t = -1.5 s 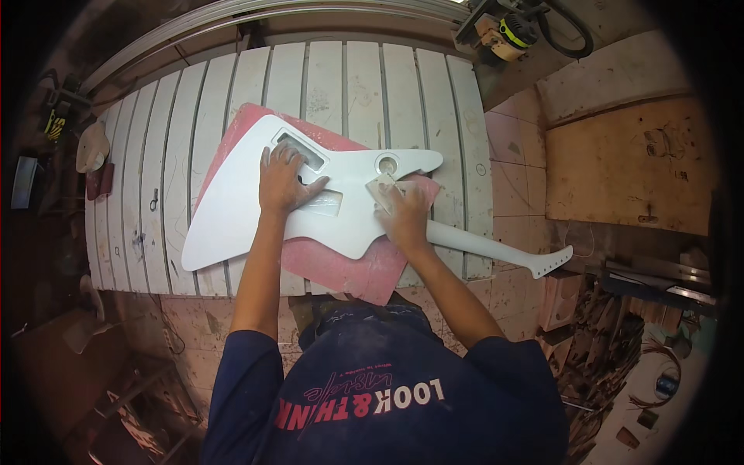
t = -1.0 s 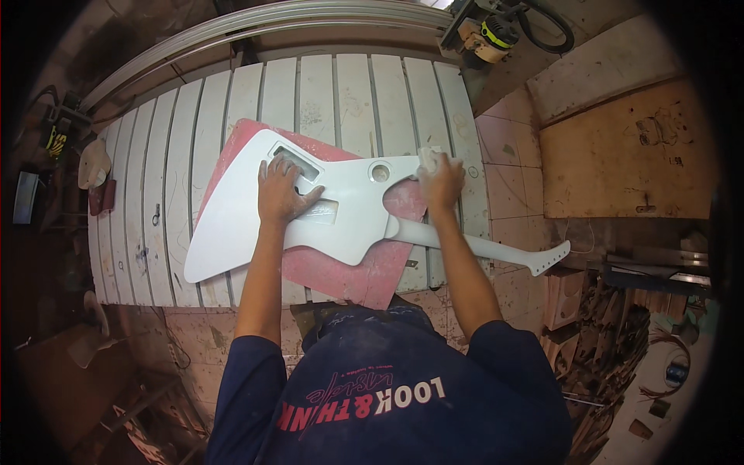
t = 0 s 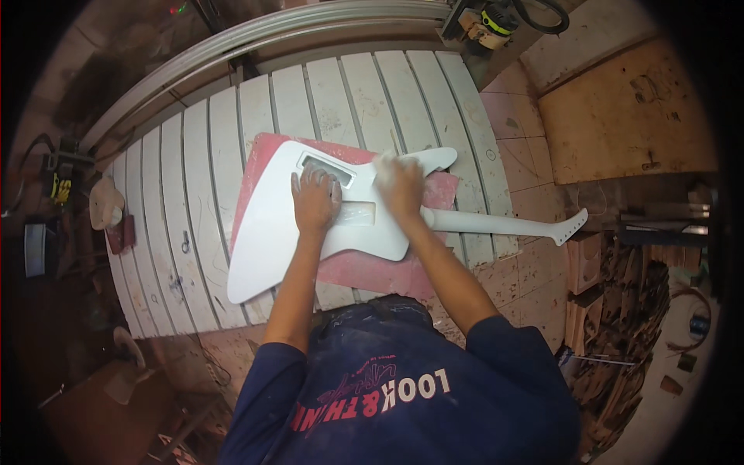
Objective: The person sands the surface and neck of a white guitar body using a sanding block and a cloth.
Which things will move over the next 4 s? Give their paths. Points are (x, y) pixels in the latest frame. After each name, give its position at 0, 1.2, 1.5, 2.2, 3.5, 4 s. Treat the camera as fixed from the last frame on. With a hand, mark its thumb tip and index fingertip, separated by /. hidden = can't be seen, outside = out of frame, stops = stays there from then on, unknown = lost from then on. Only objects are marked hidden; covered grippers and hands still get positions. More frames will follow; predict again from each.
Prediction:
sanding block wrapped in pale sandpaper: (386, 164) (417, 196) (412, 196) (428, 179) (475, 243) (478, 242)
left hand: (337, 186)/(329, 178) (358, 205)/(338, 182) (359, 205)/(339, 182) (360, 205)/(337, 179) (242, 255)/(214, 263) (407, 246)/(379, 218)
right hand: (375, 185)/(381, 165) (400, 216)/(413, 199) (396, 219)/(405, 201) (418, 198)/(428, 182) (465, 251)/(481, 240) (469, 250)/(483, 238)

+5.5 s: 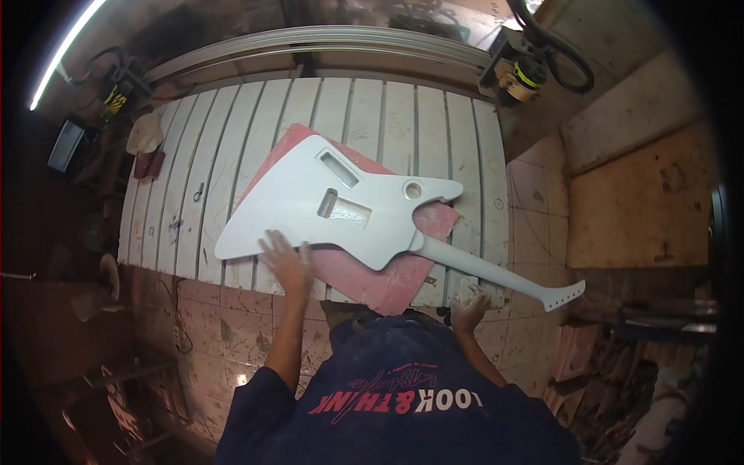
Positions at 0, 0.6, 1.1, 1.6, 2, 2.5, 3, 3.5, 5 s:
sanding block wrapped in pale sandpaper: (467, 289) (463, 293) (463, 291) (462, 290) (462, 289) (462, 288) (440, 286) (429, 283) (416, 286)
left hand: (303, 244)/(275, 232) (327, 248)/(301, 219) (364, 244)/(334, 218) (409, 239)/(389, 206) (411, 240)/(393, 202) (409, 243)/(396, 205) (428, 274)/(425, 260) (413, 271)/(408, 269) (400, 265)/(386, 264)

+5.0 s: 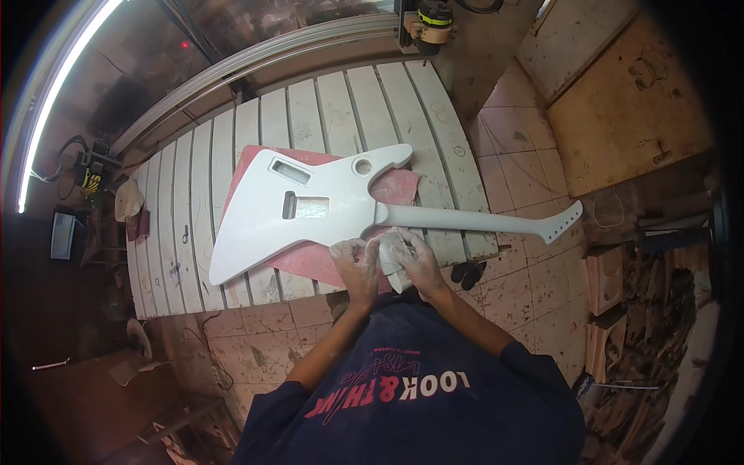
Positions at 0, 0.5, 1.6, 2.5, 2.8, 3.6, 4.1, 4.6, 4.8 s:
sanding block wrapped in pale sandpaper: (393, 256) (389, 253) (385, 218) (387, 206) (387, 203) (386, 224) (386, 218) (389, 204) (386, 223)
left hand: (369, 240)/(357, 243) (374, 247)/(369, 237) (380, 184)/(362, 160) stops
right hand: (392, 250)/(390, 233) (384, 262)/(392, 230) (380, 231)/(386, 201) (377, 226)/(385, 197) (382, 224)/(388, 195) (378, 230)/(386, 202) stops

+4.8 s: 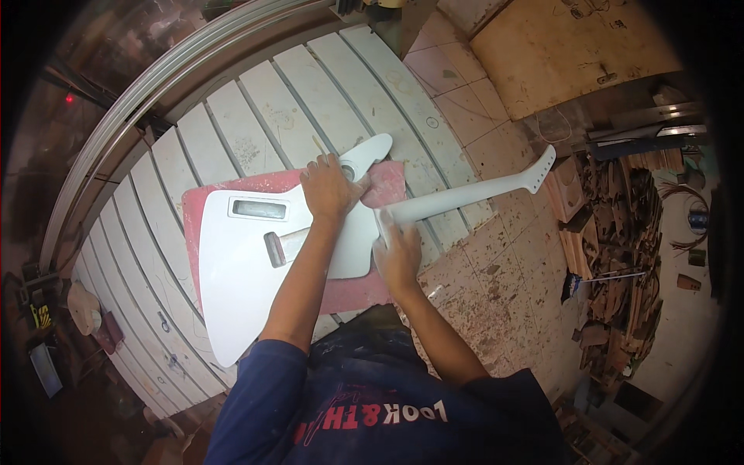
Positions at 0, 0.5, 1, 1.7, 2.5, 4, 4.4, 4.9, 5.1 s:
sanding block wrapped in pale sandpaper: (386, 227) (384, 226) (382, 204) (384, 229) (439, 225) (437, 222) (435, 218) (378, 211) (348, 247)
left hand: (367, 179)/(332, 164) (366, 180)/(333, 164) (367, 177)/(335, 163) (364, 176)/(332, 162) (396, 235)/(366, 206) (396, 256)/(364, 232) (392, 230)/(349, 211) (317, 240)/(281, 231) (312, 245)/(277, 238)
right hand: (380, 235)/(383, 205) (381, 237)/(384, 209) (377, 225)/(381, 197) (376, 234)/(379, 207) (433, 237)/(443, 210) (427, 238)/(437, 209) (427, 236)/(439, 209) (381, 221)/(375, 194) (363, 250)/(343, 239)

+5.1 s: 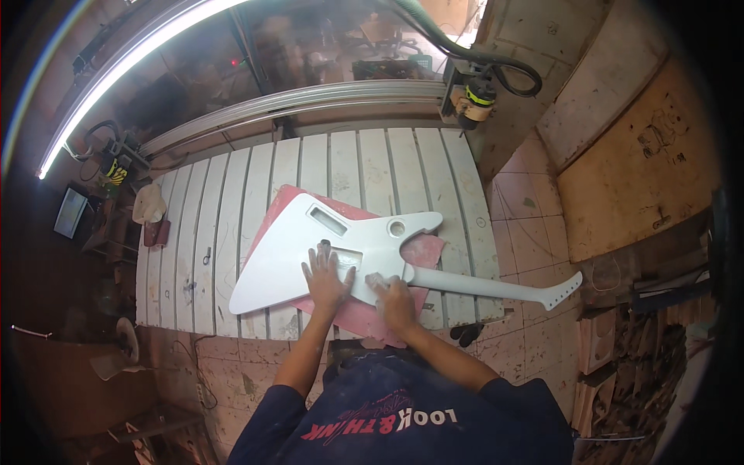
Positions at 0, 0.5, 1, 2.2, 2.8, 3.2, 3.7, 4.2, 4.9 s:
sanding block wrapped in pale sandpaper: (378, 282) (406, 260) (386, 286) (374, 290) (383, 284) (384, 281) (402, 268) (408, 267) (425, 256)
right hand: (388, 291)/(377, 274) (396, 284)/(395, 261) (388, 298)/(391, 275) (386, 294)/(389, 272) (388, 292)/(392, 269) (383, 292)/(386, 267) (392, 291)/(394, 266) (402, 278)/(410, 255) (424, 270)/(431, 249)

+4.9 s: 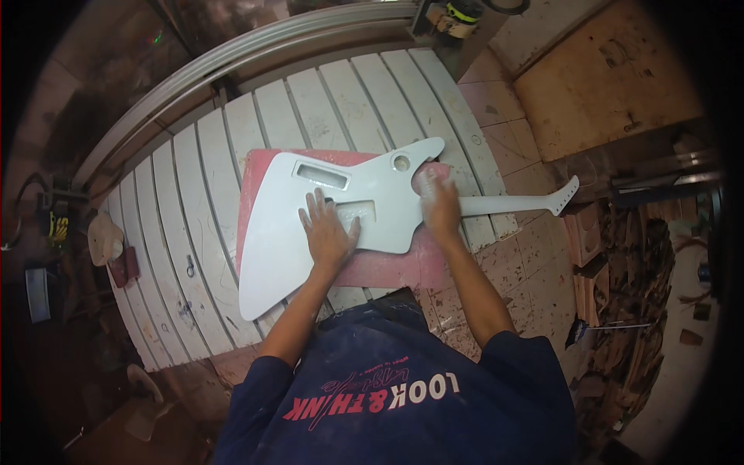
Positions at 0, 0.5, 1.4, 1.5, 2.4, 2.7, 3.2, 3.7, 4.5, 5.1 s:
sanding block wrapped in pale sandpaper: (428, 187) (459, 233) (470, 235) (468, 234) (384, 161) (414, 141) (393, 171) (452, 142) (407, 195) (423, 171)
left hand: (357, 221)/(332, 202) (430, 259)/(412, 212) (404, 195)/(367, 167) (408, 193)/(373, 163) (299, 222)/(263, 205) (302, 225)/(264, 206) unknown
right hand: (430, 202)/(433, 178) (450, 234)/(466, 217) (462, 237)/(479, 222) (458, 237)/(476, 221) (380, 190)/(374, 162) (408, 165)/(407, 134) (413, 168)/(412, 140) (436, 165)/(443, 137) (433, 173)/(436, 149) (422, 191)/(417, 165)

